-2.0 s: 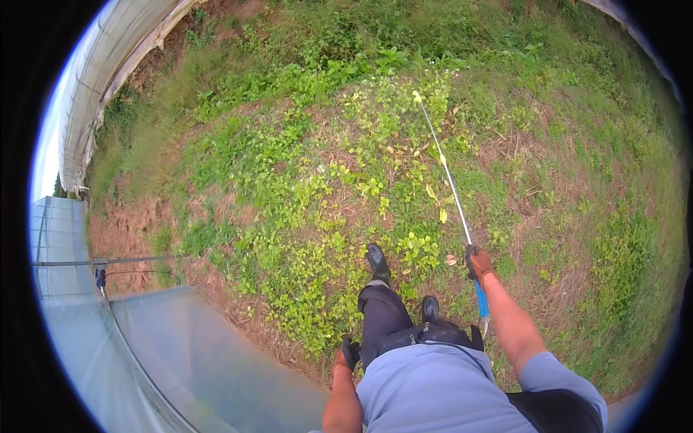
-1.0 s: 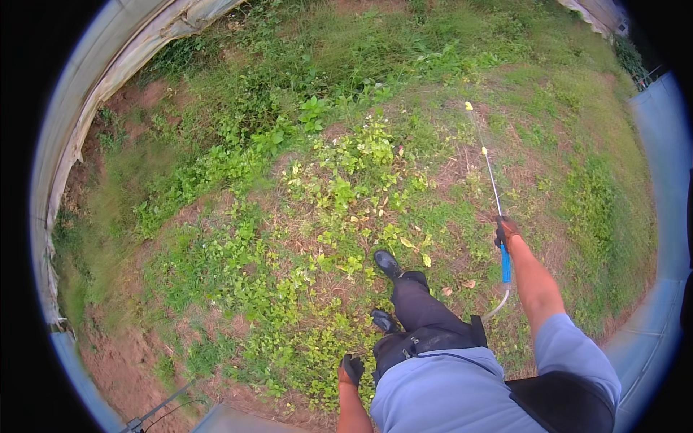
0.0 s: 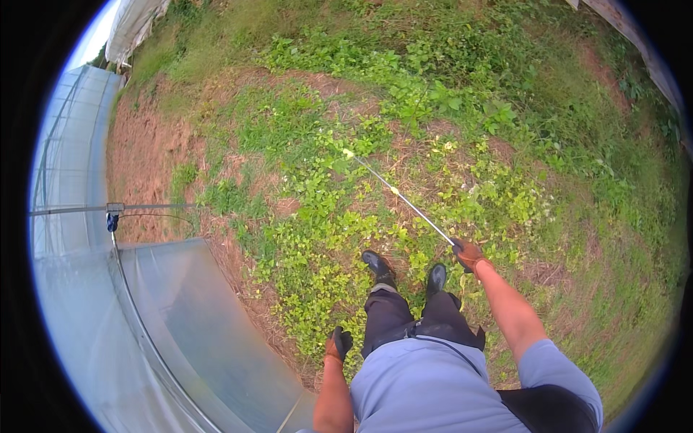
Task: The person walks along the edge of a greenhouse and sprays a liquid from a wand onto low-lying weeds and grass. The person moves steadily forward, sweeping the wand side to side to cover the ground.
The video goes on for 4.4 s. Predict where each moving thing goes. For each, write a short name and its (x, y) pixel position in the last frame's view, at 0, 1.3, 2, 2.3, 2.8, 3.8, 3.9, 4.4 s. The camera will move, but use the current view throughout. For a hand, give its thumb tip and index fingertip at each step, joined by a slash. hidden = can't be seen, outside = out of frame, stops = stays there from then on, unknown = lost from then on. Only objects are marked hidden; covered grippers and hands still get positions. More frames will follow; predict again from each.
metal spray wand with blue handle and yellow nozzle: (421, 215) (354, 212) (418, 148) (336, 164) (313, 112) (291, 206) (264, 225) (245, 231)
left hand: (337, 326)/(341, 327) (319, 293)/(327, 291) (306, 287)/(316, 287) (292, 267)/(302, 269) (280, 262)/(291, 264) (286, 267)/(297, 265) (286, 280)/(297, 278) (287, 289)/(299, 286)
right hand: (454, 244)/(451, 240) (399, 218)/(400, 215) (434, 181)/(435, 178) (370, 179)/(370, 174) (340, 123)/(341, 121) (316, 176)/(319, 175) (282, 195)/(285, 194) (252, 199)/(256, 199)

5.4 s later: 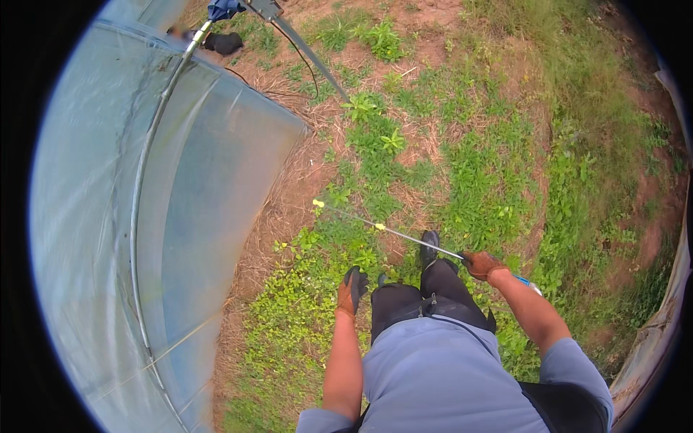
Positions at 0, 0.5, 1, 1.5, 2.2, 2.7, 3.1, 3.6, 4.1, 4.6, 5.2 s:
metal spray wand with blue handle and yellow nozzle: (419, 241) (431, 160) (454, 145) (524, 202) (517, 307) (532, 192) (519, 172) (504, 87) (455, 37) (387, 40) (394, 32)
left hand: (355, 272)/(357, 269) (352, 266)/(358, 269) (349, 212)/(354, 214) (364, 218)/(367, 223) (401, 204)/(399, 210) (430, 151)/(423, 154) (388, 170)/(385, 178) (410, 103)/(409, 112) (383, 119)/(388, 130) (356, 126)/(365, 133) (351, 97)/(359, 104)
right hand: (467, 261)/(463, 255) (470, 203)/(469, 198) (486, 187)/(486, 182) (520, 252)/(520, 249) (491, 334)/(486, 334) (519, 239)/(513, 239) (520, 223)/(520, 217) (524, 130)/(522, 124) (493, 63)/(489, 61) (433, 34)/(426, 37) (436, 21)/(430, 25)

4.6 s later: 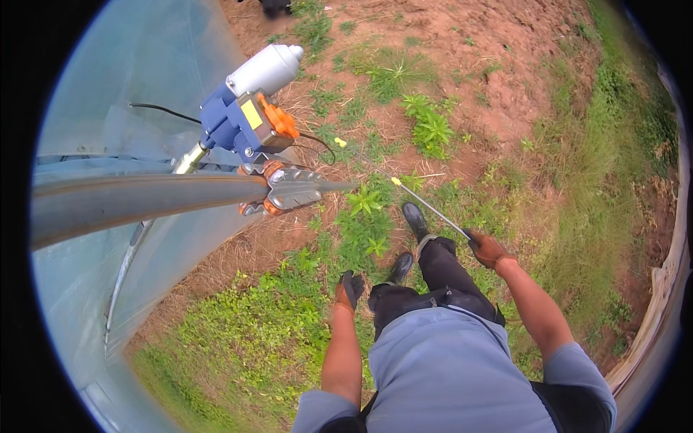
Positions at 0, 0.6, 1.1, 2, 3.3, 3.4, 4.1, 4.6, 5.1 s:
metal spray wand with blue handle and yellow nozzle: (428, 206) (443, 188) (500, 226) (480, 111) (578, 219) (578, 196) (506, 77) (475, 28) (419, 35)
left hand: (346, 272)/(352, 272) (355, 255)/(360, 253) (370, 285)/(374, 285) (395, 188)/(391, 193) (449, 95)/(443, 105) (460, 87)/(453, 96) (409, 98)/(408, 109) (398, 68)/(400, 78) (394, 100)/(400, 109)
right hand: (472, 242)/(465, 232) (490, 216)/(482, 208) (524, 264)/(522, 254) (505, 150)/(500, 143) (564, 237)/(561, 239) (566, 220)/(563, 220) (531, 112)/(526, 111) (501, 49)/(495, 49) (464, 36)/(456, 38)

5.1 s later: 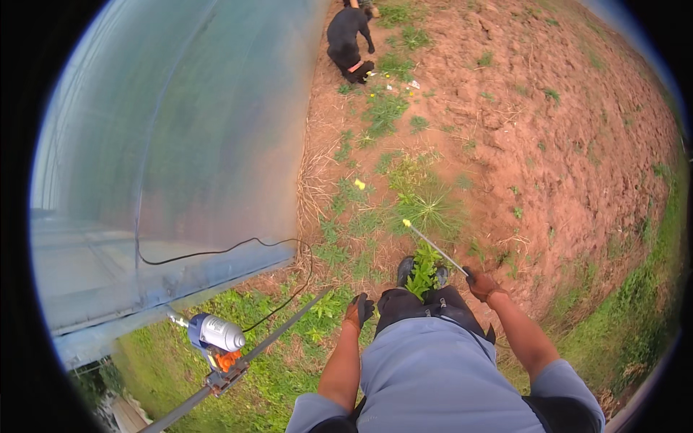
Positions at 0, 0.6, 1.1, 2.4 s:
metal spray wand with blue handle and yellow nozzle: (432, 245) (416, 228) (456, 141) (410, 83)
left hand: (363, 293)/(368, 296) (350, 276)/(354, 278) (352, 228)/(356, 233) (312, 140)/(318, 145)
right hand: (468, 278)/(464, 269) (461, 249)/(455, 241) (488, 181)/(485, 176) (435, 100)/(436, 102)

